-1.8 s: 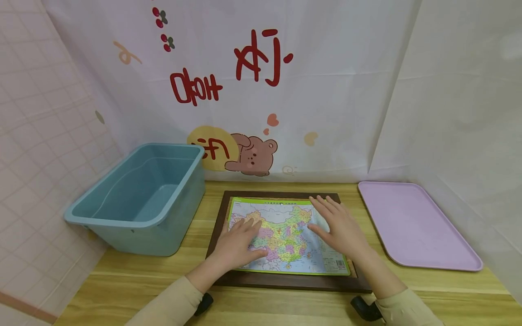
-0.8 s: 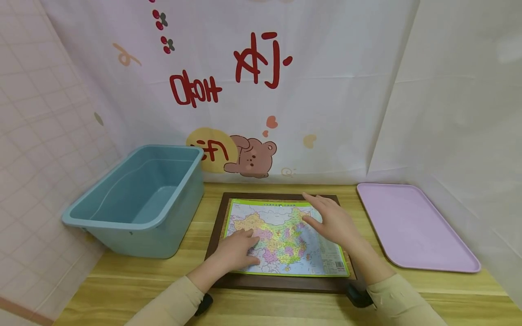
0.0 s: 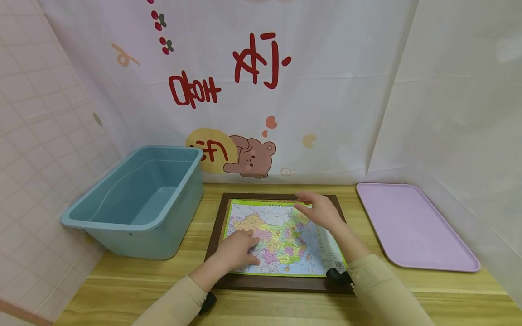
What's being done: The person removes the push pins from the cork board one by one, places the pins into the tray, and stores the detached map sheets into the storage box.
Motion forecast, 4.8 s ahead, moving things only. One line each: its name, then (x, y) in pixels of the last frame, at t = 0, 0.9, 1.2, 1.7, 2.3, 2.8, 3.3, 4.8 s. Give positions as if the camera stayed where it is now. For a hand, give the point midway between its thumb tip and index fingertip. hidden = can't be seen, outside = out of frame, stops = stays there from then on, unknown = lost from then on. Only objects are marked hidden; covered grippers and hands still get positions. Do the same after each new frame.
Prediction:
right hand: (296, 200) (289, 198) (287, 198) (285, 200) (283, 204) stops

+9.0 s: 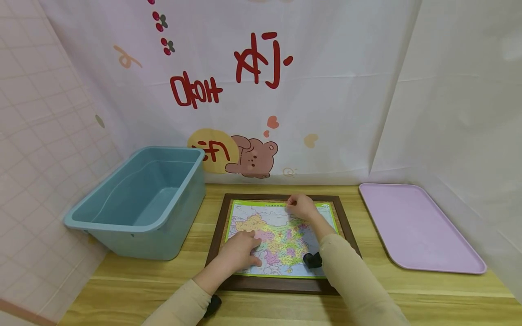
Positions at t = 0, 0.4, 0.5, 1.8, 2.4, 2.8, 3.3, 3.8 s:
small metal push pin: (286, 206) (290, 205) (290, 205) (307, 202) (322, 203) (334, 204) (350, 206) (368, 205)
right hand: (288, 208) (292, 208) (293, 208) (311, 205) (327, 205) (338, 206) (355, 207) (372, 208)

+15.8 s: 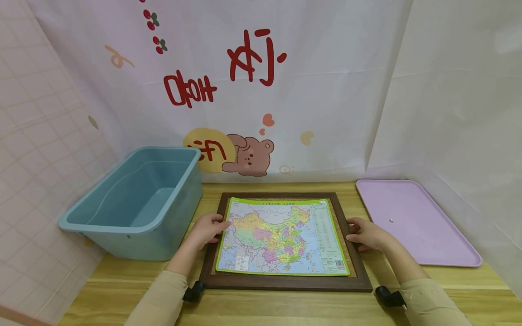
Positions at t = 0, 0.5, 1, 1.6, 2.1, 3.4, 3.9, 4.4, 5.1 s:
green-bordered map sheet: (281, 235) (280, 235) (280, 235) (280, 235) (280, 235) (279, 232) (278, 228) (278, 222) (276, 213)
left hand: (225, 222) (225, 221) (227, 225) (228, 226) (228, 227) (227, 224) (224, 222) (221, 219) (216, 212)

